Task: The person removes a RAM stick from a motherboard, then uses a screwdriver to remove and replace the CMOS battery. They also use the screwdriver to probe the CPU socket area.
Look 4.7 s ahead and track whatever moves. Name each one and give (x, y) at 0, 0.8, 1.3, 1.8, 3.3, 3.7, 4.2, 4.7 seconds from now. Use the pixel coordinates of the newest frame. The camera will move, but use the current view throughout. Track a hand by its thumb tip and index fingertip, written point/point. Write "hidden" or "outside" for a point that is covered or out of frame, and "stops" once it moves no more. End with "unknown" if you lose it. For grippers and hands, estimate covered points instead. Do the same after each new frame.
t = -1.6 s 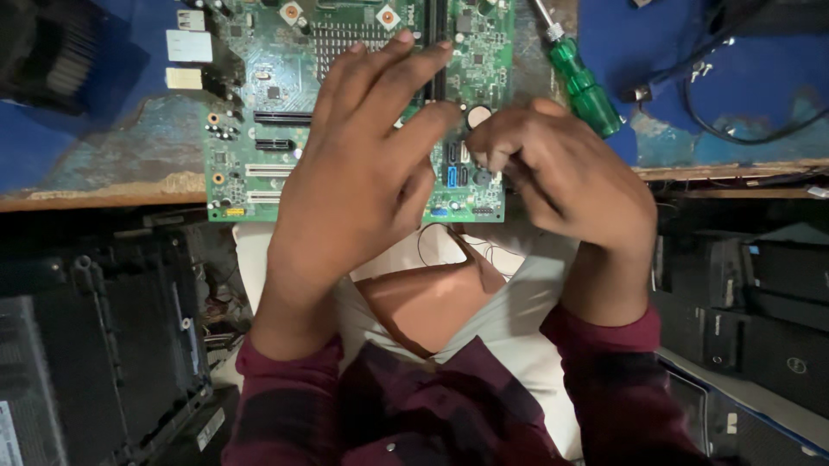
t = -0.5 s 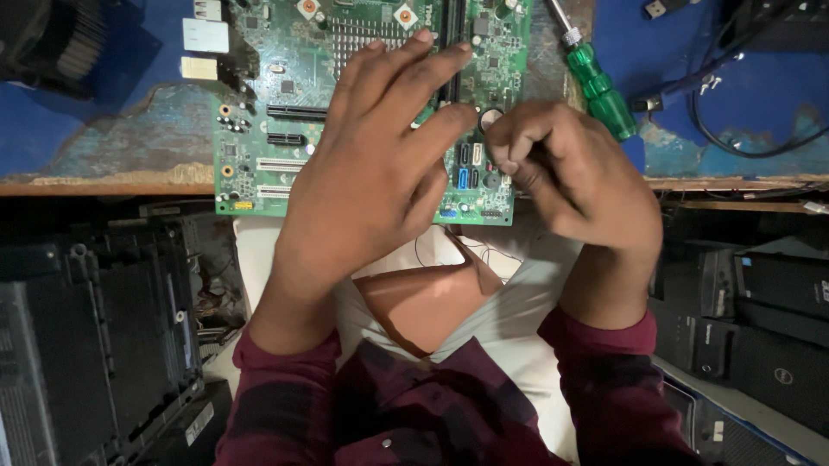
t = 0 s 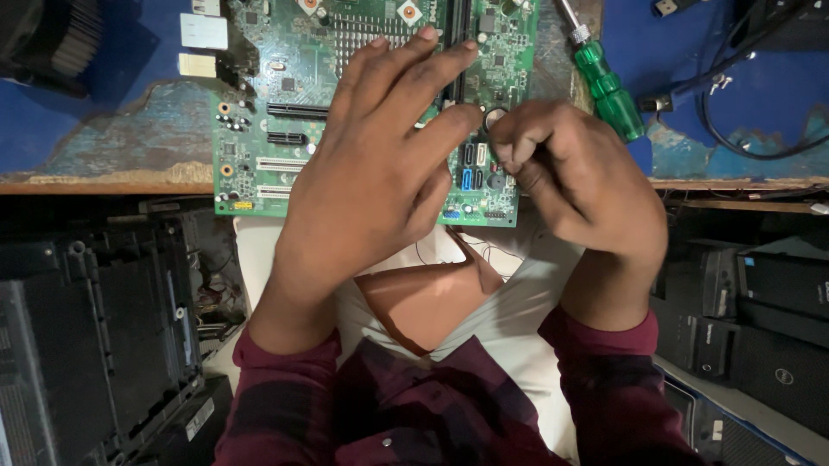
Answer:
left hand: (438, 157)/(460, 125) (437, 158)/(461, 127) (437, 160)/(465, 123) (440, 166)/(464, 123) (465, 169)/(453, 145) (462, 168)/(457, 148) (461, 168)/(462, 142) (463, 165)/(464, 139)
right hand: (521, 159)/(526, 150) (516, 161)/(531, 154) (516, 157)/(542, 158) (511, 158)/(538, 154) (488, 140)/(482, 134) (510, 152)/(507, 147) (532, 174)/(519, 161) (524, 180)/(509, 171)

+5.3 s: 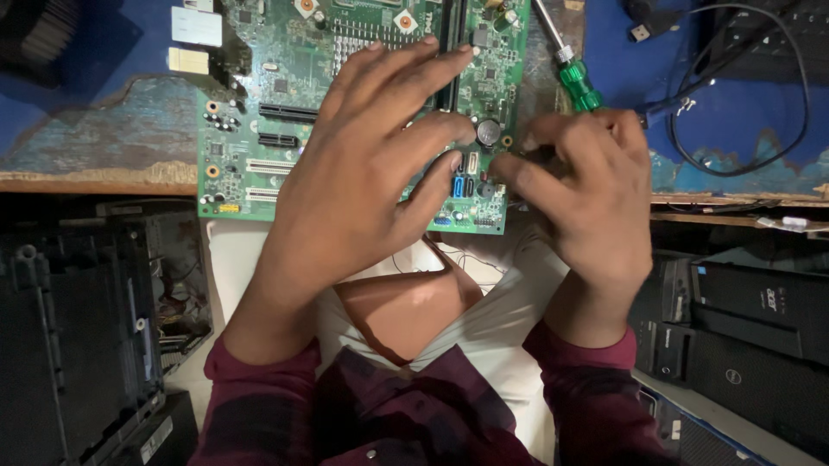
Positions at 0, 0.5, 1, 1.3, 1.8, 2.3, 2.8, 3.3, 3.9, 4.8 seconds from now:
left hand: (458, 158)/(462, 131) (457, 159)/(463, 133) (451, 157)/(461, 132) (448, 157)/(456, 138) (446, 157)/(459, 132) (445, 160)/(459, 135) (446, 161)/(460, 136) (444, 161)/(457, 136) (442, 154)/(444, 134) (432, 163)/(443, 148)

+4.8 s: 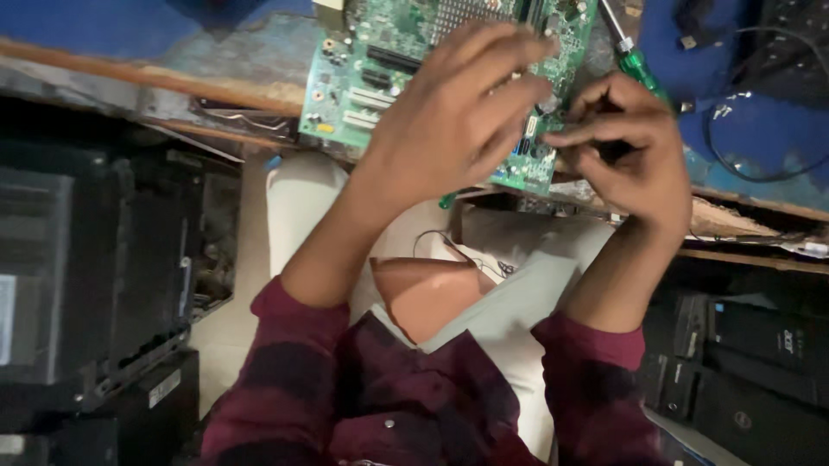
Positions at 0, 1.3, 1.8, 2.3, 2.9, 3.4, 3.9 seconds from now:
left hand: (515, 113)/(529, 97) (299, 91)/(230, 37) (301, 91)/(226, 32) (297, 88)/(219, 36) (342, 126)/(318, 114) (501, 125)/(505, 115) (517, 138)/(525, 123)
right hand: (573, 156)/(553, 131) (576, 113)/(577, 85) (576, 110)/(580, 81) (579, 101)/(583, 73) (573, 105)/(578, 80) (558, 112)/(561, 95) (569, 48)/(582, 51)

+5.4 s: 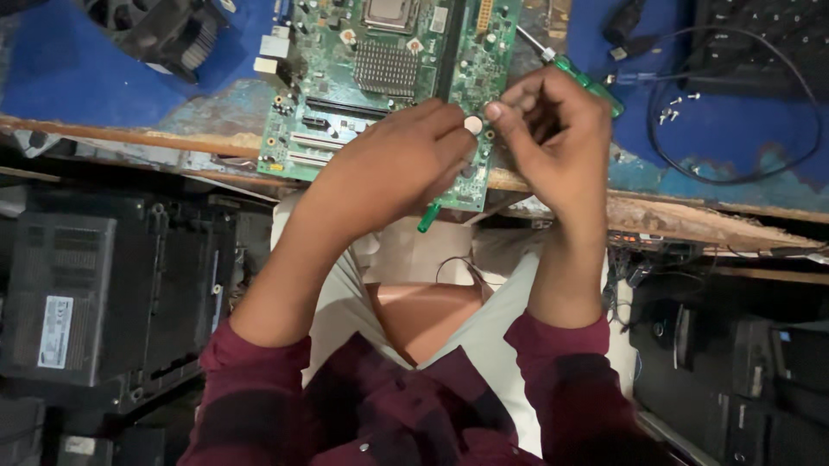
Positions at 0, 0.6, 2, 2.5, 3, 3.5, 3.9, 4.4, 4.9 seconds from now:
left hand: (460, 169)/(454, 155) (432, 169)/(463, 143) (450, 172)/(462, 145) (448, 153)/(460, 142) (441, 164)/(474, 126) (441, 165)/(466, 134) (451, 177)/(459, 156) (438, 165)/(450, 154) (430, 173)/(460, 140)

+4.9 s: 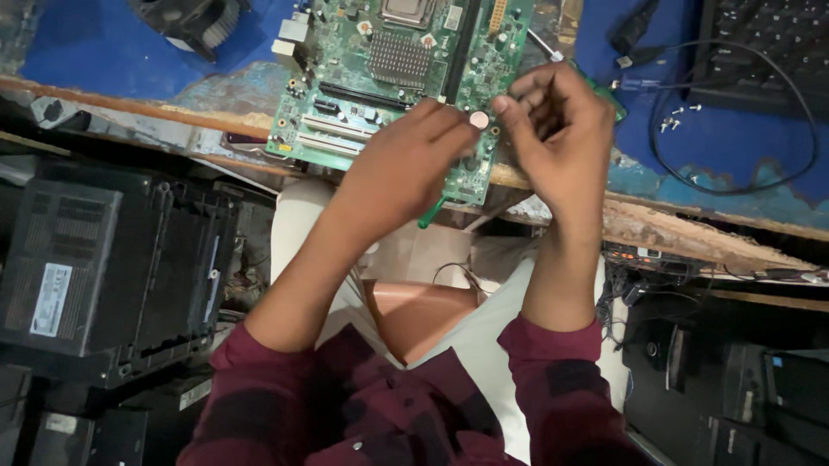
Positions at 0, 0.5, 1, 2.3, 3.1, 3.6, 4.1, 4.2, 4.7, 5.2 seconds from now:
green motherboard: (394, 75) (394, 75) (394, 75) (394, 75) (383, 65) (390, 60) (398, 60) (394, 64) (389, 69) (414, 69)
left hand: (443, 164)/(475, 132) (447, 153)/(471, 133) (444, 156)/(472, 138) (477, 201)/(454, 141) (308, 160)/(267, 127) (284, 141)/(261, 117) (298, 86)/(268, 24) (295, 94)/(270, 40) (332, 137)/(276, 93) (283, 103)/(226, 66)
right hand: (500, 97)/(520, 94) (494, 98)/(515, 94) (495, 98)/(515, 96) (487, 73)/(498, 77) (429, 212)/(425, 158) (453, 181)/(469, 128) (445, 187)/(451, 100) (452, 181)/(449, 106) (514, 113)/(522, 78) (563, 85)/(572, 61)

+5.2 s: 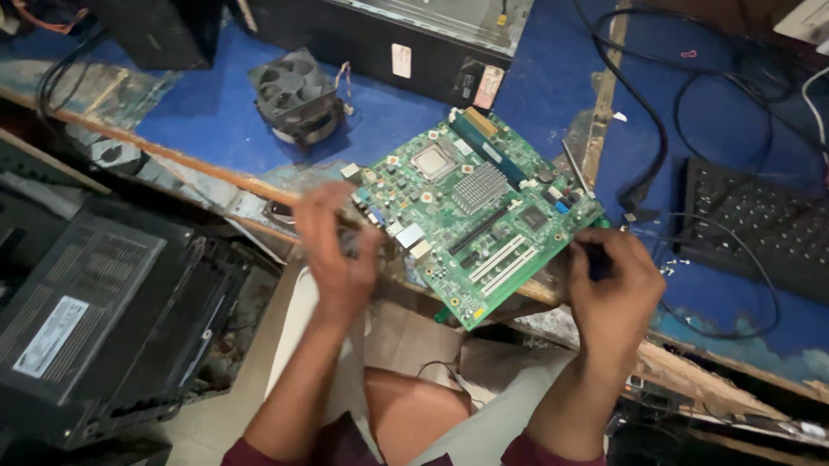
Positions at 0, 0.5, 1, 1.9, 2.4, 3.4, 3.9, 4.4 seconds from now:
green-handled screwdriver: (583, 188) (607, 226) (622, 224) (603, 215) (612, 208) (498, 114) stops
left hand: (381, 217)/(353, 186) (366, 167)/(362, 166) (363, 184)/(359, 185) (350, 173)/(356, 170) (359, 146)/(375, 135) (374, 189)/(387, 122) stops
right hand: (580, 245)/(588, 232) (606, 248)/(631, 232) (588, 252)/(619, 244) (614, 261)/(599, 238) (619, 244)/(627, 211) (500, 109)/(512, 98) stops

